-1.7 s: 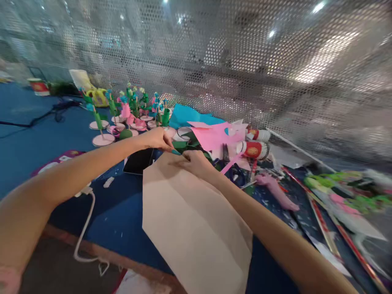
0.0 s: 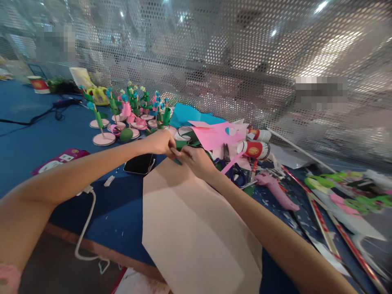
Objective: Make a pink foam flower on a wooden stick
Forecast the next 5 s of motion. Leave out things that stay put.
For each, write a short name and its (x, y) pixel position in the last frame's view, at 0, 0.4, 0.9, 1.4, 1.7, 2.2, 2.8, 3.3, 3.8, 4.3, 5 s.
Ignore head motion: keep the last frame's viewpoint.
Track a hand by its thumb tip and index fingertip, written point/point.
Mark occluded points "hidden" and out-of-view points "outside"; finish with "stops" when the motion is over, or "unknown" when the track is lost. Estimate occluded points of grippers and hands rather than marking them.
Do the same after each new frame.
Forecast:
left hand: (175, 160)/(174, 157) (176, 162)/(182, 150) (173, 160)/(181, 153) (171, 164)/(178, 156) (171, 163)/(179, 155) stops

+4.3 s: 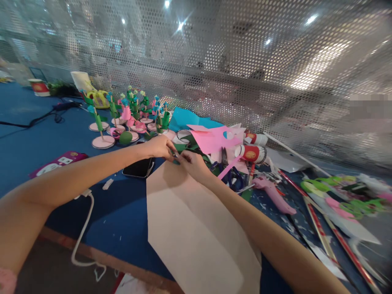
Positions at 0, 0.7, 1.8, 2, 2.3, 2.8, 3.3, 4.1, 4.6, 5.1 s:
large beige paper sheet: (200, 230) (199, 231) (197, 228) (197, 227) (199, 230) (197, 269) (202, 277) (201, 258) (198, 249) (196, 252)
left hand: (171, 162)/(178, 156) (174, 164)/(178, 155) (174, 165)/(176, 156) (175, 162)/(176, 155) (176, 156)/(177, 158) (184, 178)/(188, 179) (183, 188)/(192, 179) (191, 199)/(192, 176) (193, 185)/(189, 165) (192, 186)/(189, 164)
right hand: (176, 155)/(183, 164) (172, 155)/(182, 163) (173, 155)/(182, 163) (180, 149)/(185, 161) (194, 152)/(191, 152) (151, 232)/(171, 198) (159, 235)/(176, 199) (178, 219)/(186, 194) stops

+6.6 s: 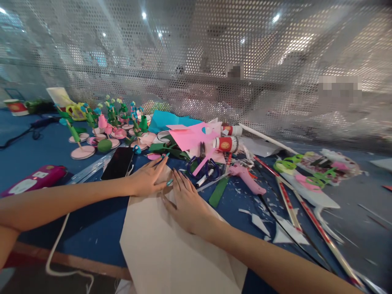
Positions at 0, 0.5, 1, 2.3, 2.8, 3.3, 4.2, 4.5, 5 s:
left hand: (167, 183)/(167, 160) (167, 184)/(168, 158) (166, 186)/(169, 158) (166, 187)/(171, 160) (167, 191)/(173, 166) (174, 184)/(171, 158) (177, 184)/(171, 161) (177, 183)/(171, 160) (176, 192)/(171, 167)
right hand: (162, 197)/(172, 173) (163, 198)/(172, 174) (163, 198)/(172, 175) (163, 198)/(172, 176) (164, 199)/(171, 176) (162, 199)/(171, 182) (162, 199)/(172, 183) (162, 197)/(171, 179) (165, 198)/(169, 177)

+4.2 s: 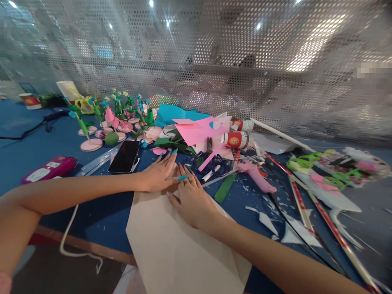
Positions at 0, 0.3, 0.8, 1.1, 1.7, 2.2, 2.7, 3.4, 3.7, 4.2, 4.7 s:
left hand: (182, 179)/(177, 155) (183, 177)/(177, 155) (181, 186)/(177, 161) (181, 188)/(176, 160) (185, 193)/(179, 160) (185, 198)/(180, 163) (186, 197)/(181, 163) (183, 198)/(180, 165) (183, 200)/(180, 166) stops
right hand: (167, 192)/(177, 177) (167, 190)/(176, 173) (170, 192)/(174, 172) (171, 193)/(174, 172) (173, 193)/(174, 169) (172, 195)/(175, 171) (174, 194)/(175, 171) (177, 198)/(182, 166) (179, 198)/(183, 164) (178, 198)/(181, 167) (177, 197)/(180, 169)

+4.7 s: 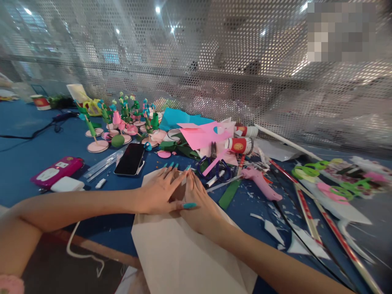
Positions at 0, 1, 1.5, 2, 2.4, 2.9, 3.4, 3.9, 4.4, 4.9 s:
left hand: (186, 207)/(185, 173) (188, 221)/(185, 175) (186, 223)/(186, 175) (183, 202)/(175, 163) (182, 204)/(177, 165) (180, 217)/(177, 173) (180, 213)/(176, 169) (179, 216)/(175, 168) (166, 168)/(171, 159) (173, 199)/(174, 171)
right hand: (181, 201)/(184, 173) (175, 198)/(182, 173) (174, 206)/(170, 183) (169, 202)/(173, 169) (175, 199)/(174, 169) (174, 200)/(172, 174) (169, 203)/(175, 172) (173, 198)/(175, 172) (172, 199)/(175, 175) (170, 200)/(174, 179)

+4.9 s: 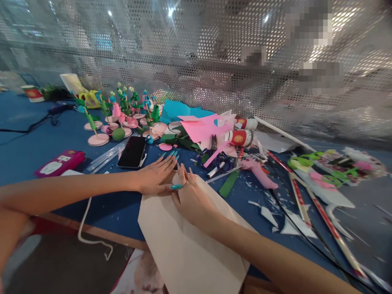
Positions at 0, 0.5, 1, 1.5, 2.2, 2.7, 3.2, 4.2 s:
pink hot glue gun: (260, 172) (260, 172) (260, 172) (260, 172) (260, 172) (260, 172) (256, 166) (202, 175)
left hand: (176, 189)/(176, 163) (164, 182)/(178, 147) (156, 194)/(177, 161) (158, 192)/(176, 157) (162, 192)/(176, 154) (163, 186)/(175, 149) (163, 189)/(177, 147) (165, 191)/(175, 143)
right hand: (173, 190)/(176, 171) (174, 189)/(177, 168) (172, 189)/(179, 167) (172, 186)/(179, 163) (171, 183)/(180, 158) (168, 182)/(180, 154) (250, 167)/(269, 158) (199, 181)/(207, 185)

